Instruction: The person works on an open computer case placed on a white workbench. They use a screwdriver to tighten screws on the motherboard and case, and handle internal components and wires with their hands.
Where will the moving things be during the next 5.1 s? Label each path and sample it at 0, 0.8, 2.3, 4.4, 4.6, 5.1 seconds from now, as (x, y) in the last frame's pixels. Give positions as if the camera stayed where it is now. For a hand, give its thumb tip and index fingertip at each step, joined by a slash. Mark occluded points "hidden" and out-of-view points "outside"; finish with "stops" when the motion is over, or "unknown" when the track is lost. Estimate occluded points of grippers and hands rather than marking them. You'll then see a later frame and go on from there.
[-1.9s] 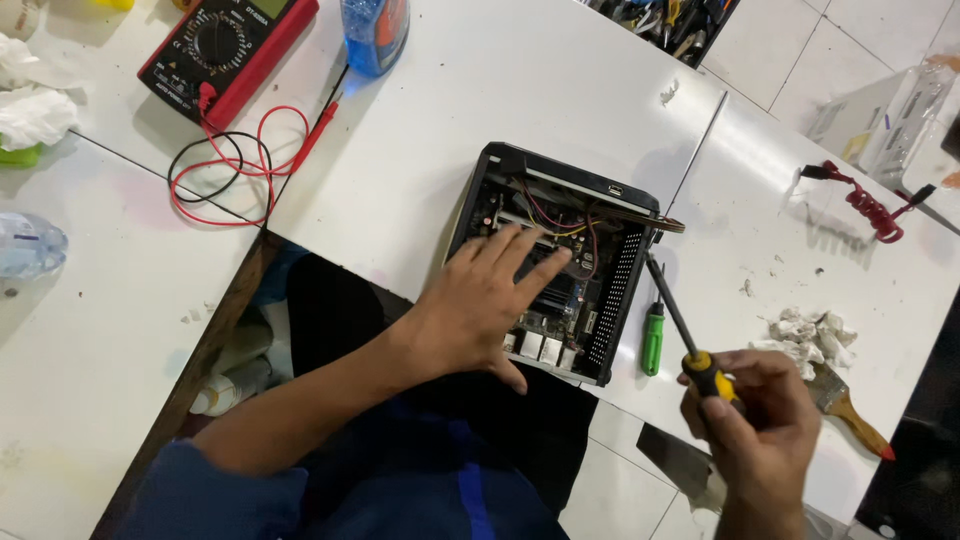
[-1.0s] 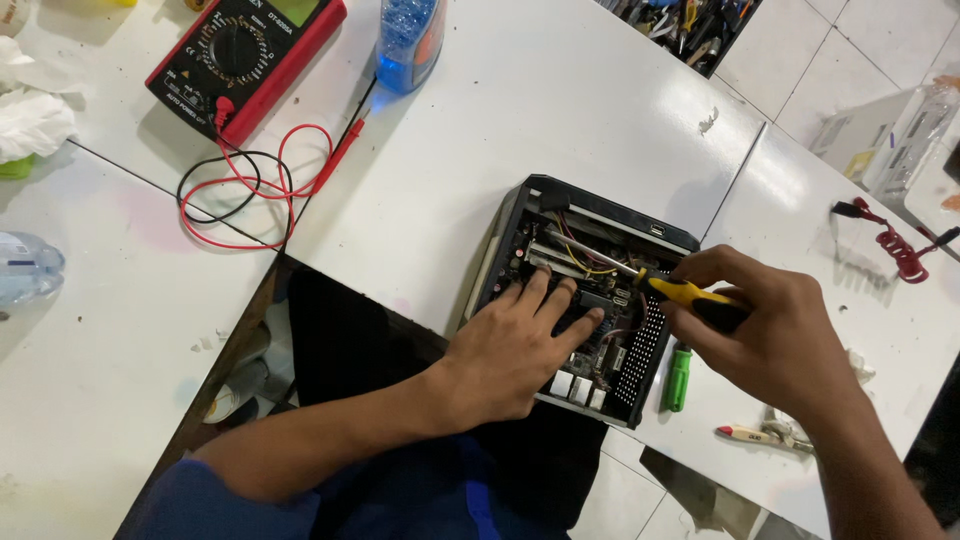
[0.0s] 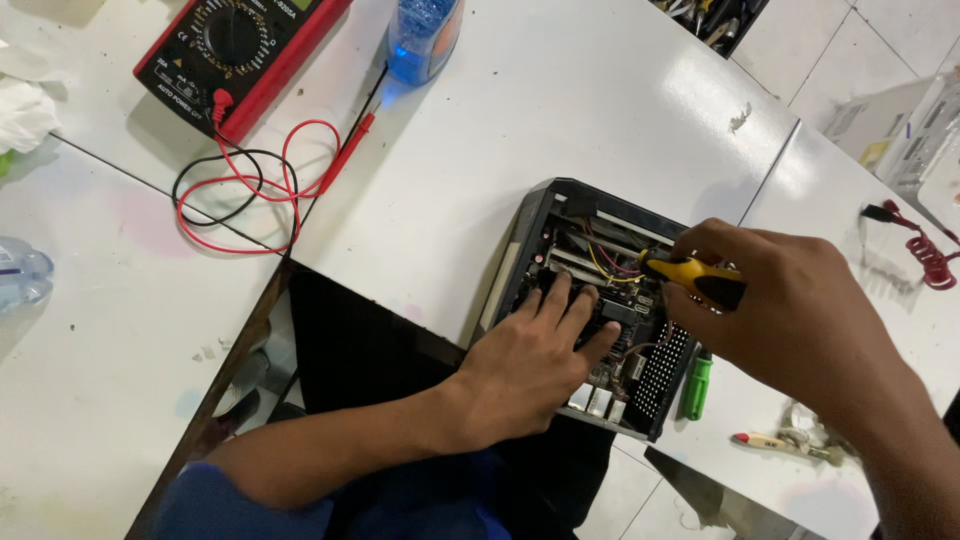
yellow and black screwdriver: (675, 270) (652, 247) (616, 186) (609, 203) (621, 200) (639, 184)
open black computer case: (595, 307) (595, 307) (610, 344) stops
left hand: (554, 396)/(618, 322) (561, 385)/(612, 325) (632, 228)/(603, 174) (613, 237)/(582, 224) (630, 242)/(623, 225) (641, 211)/(637, 207)
right hand: (671, 293)/(671, 262) (640, 272)/(650, 234) (650, 149)/(643, 198) (667, 235)/(656, 186) (610, 209)/(685, 229) (650, 216)/(690, 221)

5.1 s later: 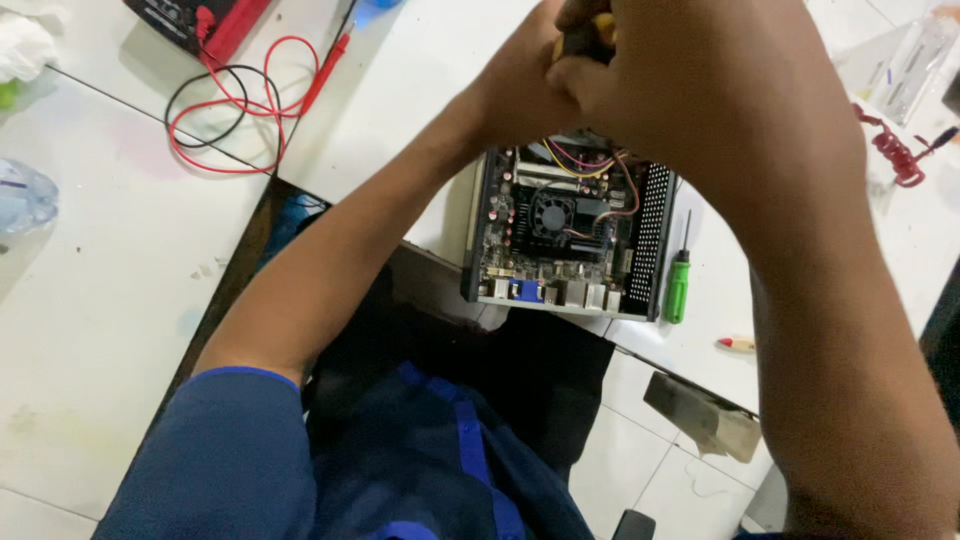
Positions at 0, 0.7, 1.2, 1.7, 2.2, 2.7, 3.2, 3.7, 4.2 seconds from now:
yellow and black screwdriver: (582, 45) (588, 43) (550, 70) (570, 71) (581, 45) (586, 62) (586, 76) (561, 39) (576, 46)
open black computer case: (570, 214) (570, 214) (570, 214) (570, 214) (570, 214) (570, 214) (570, 214) (570, 214) (541, 236)
left hand: (593, 89)/(587, 79) (605, 105)/(578, 88) (571, 122)/(558, 82) (584, 108)/(544, 113) (599, 76)/(573, 89) (596, 88)/(564, 113) (599, 96)/(596, 86) (596, 49)/(583, 41) (640, 42)/(563, 82)
right hand: (590, 66)/(623, 58) (574, 47)/(658, 78) (577, 81)/(549, 77) (567, 79)/(570, 66) (562, 70)/(595, 12) (546, 40)/(664, 99) (643, 86)/(650, 99) (529, 59)/(589, 56) (589, 150)/(609, 143)

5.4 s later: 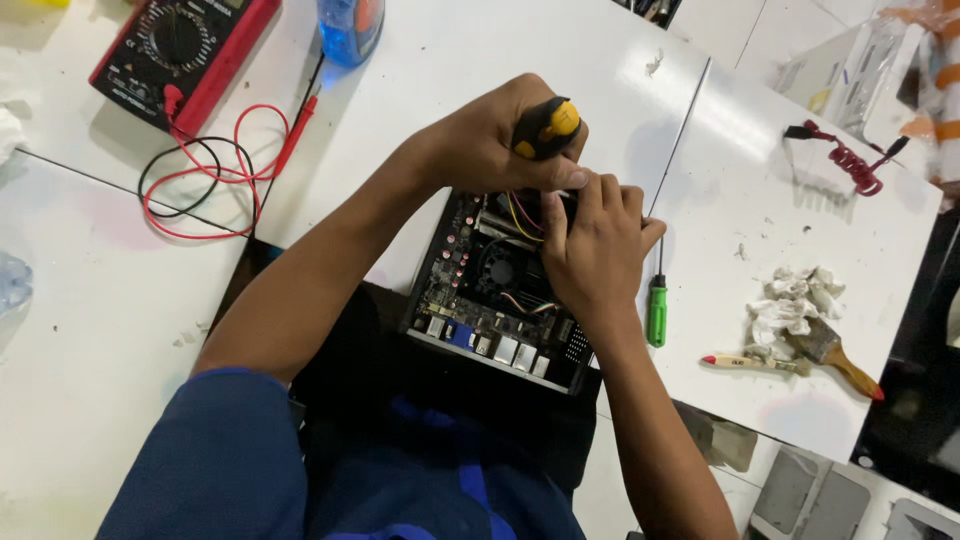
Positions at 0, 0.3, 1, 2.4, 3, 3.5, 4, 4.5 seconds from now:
yellow and black screwdriver: (543, 132) (591, 198) (866, 235) (898, 511) (891, 515) (863, 508) (864, 517) (820, 526)
open black computer case: (513, 278) (526, 286) (543, 266) stops
small screw: hidden hidden hidden hidden hidden hidden (762, 367) (692, 367)
left hand: (591, 183)/(539, 177) (620, 241)/(576, 241) (858, 296)/(857, 188) (779, 194)/(791, 201) (776, 202)/(793, 215) (940, 237)/(929, 214) (711, 345)/(732, 338) (670, 370)/(688, 360)
right hand: (552, 192)/(569, 179) (557, 207)/(564, 195) (786, 278)/(783, 274) (896, 486)/(858, 484) (888, 491)/(856, 492) (856, 482)/(847, 480) outside/(926, 536) outside

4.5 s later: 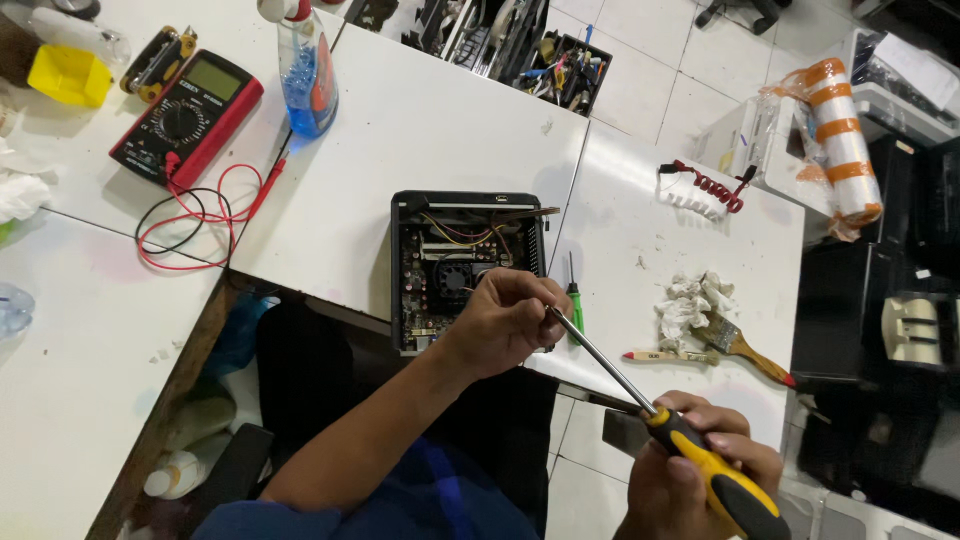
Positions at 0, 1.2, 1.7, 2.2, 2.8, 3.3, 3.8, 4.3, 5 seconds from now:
yellow and black screwdriver: (675, 435) (606, 378) (603, 381) (645, 365) (628, 344) (624, 324) (632, 346) (652, 342) (583, 200)
open black computer case: (468, 273) (468, 273) (468, 273) (468, 277) (474, 297) (468, 308) (468, 310) (466, 308) (469, 283)
small screw: (550, 309) (547, 302) (583, 286) (611, 274) (563, 266) (530, 252) (542, 271) (565, 275) hidden
left hand: (534, 312)/(548, 305) (565, 323)/(568, 315) (592, 337)/(593, 330) (512, 279)/(515, 227) (510, 346)/(498, 230) (510, 309)/(498, 258) (488, 355)/(517, 256) (487, 345)/(519, 270) (510, 323)/(532, 255)
right hand: (678, 449)/(719, 441) (630, 384)/(621, 370) (623, 393)/(613, 374) (657, 391)/(652, 360) (640, 366)/(643, 345) (633, 343)/(645, 323) (638, 362)/(655, 342) (664, 358)/(679, 339) (588, 224)/(598, 213)

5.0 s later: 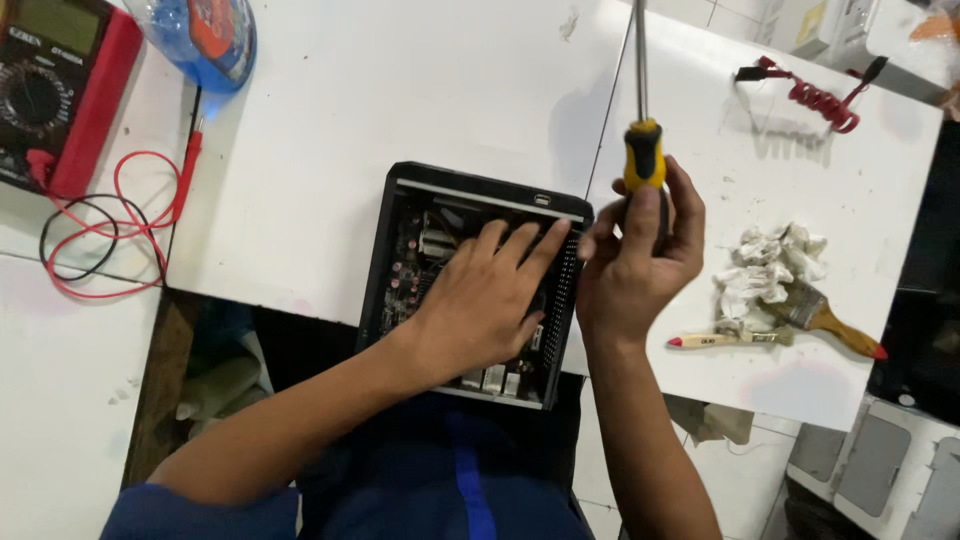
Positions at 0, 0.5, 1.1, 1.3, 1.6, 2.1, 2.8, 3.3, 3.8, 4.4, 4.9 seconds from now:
yellow and black screwdriver: (643, 150) (620, 129) (631, 134) (629, 132) (650, 136) (758, 324) (630, 283) (622, 266) (633, 249) (640, 227) (614, 240)
open black computer case: (474, 285) (479, 267) (480, 265) (481, 264) (484, 265) (481, 280) (488, 276) (489, 272) (488, 272) (486, 273) (479, 270)
left hand: (534, 318)/(562, 227) (519, 436)/(563, 278) (498, 416)/(558, 275) (495, 415)/(556, 286) (492, 418)/(553, 290) (493, 425)/(552, 294) (497, 421)/(542, 295) (501, 422)/(535, 297) (500, 420)/(528, 300) (499, 420)/(529, 299) (501, 411)/(531, 290)
right hand: (650, 193)/(667, 168) (629, 165)/(642, 143) (639, 170)/(654, 145) (637, 168)/(653, 145) (657, 176)/(671, 151) (790, 370)/(810, 323) (648, 305)/(644, 287) (627, 279)/(633, 250) (639, 261)/(645, 238) (658, 241)/(643, 200) (631, 268)/(623, 213)

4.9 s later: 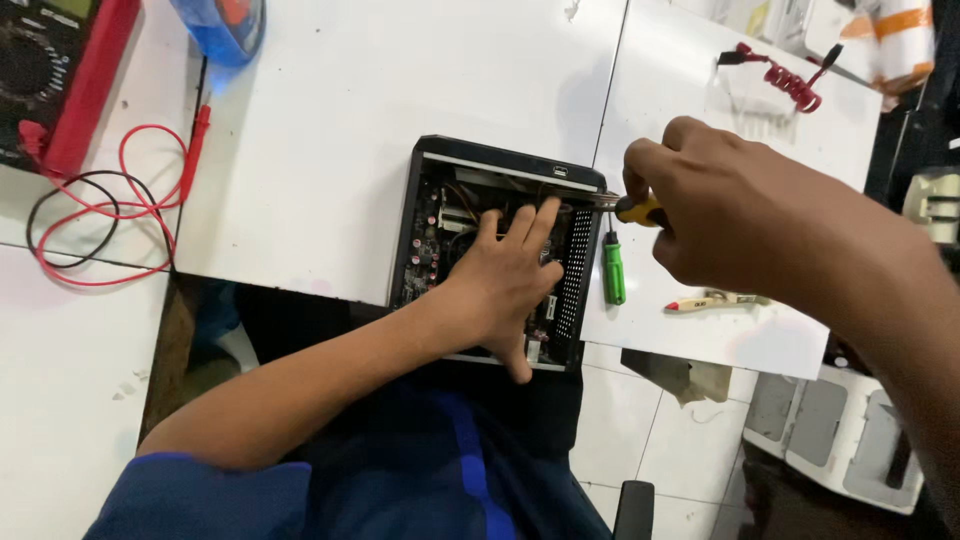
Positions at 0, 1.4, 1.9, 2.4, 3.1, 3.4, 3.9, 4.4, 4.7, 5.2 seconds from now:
yellow and black screwdriver: (638, 210) (623, 213) (619, 207) (622, 202) (622, 199) (640, 203) (592, 209) (653, 203) (667, 158) (658, 159)
left hand: (523, 385)/(542, 270) (525, 382)/(546, 273) (525, 387)/(546, 276) (526, 389)/(545, 272) (526, 387)/(545, 272) (528, 386)/(549, 269) (601, 249)/(605, 202) (645, 227)/(647, 190) (654, 204)/(660, 185) (678, 194)/(670, 180)
right hand: (656, 233)/(643, 186) (635, 188)/(670, 188) (643, 209)/(652, 213) (658, 194)/(656, 207) (632, 192)/(669, 179) (627, 210)/(675, 183) (650, 197)/(635, 195) (663, 157)/(696, 165) (644, 127)/(700, 113) (683, 100)/(723, 92)

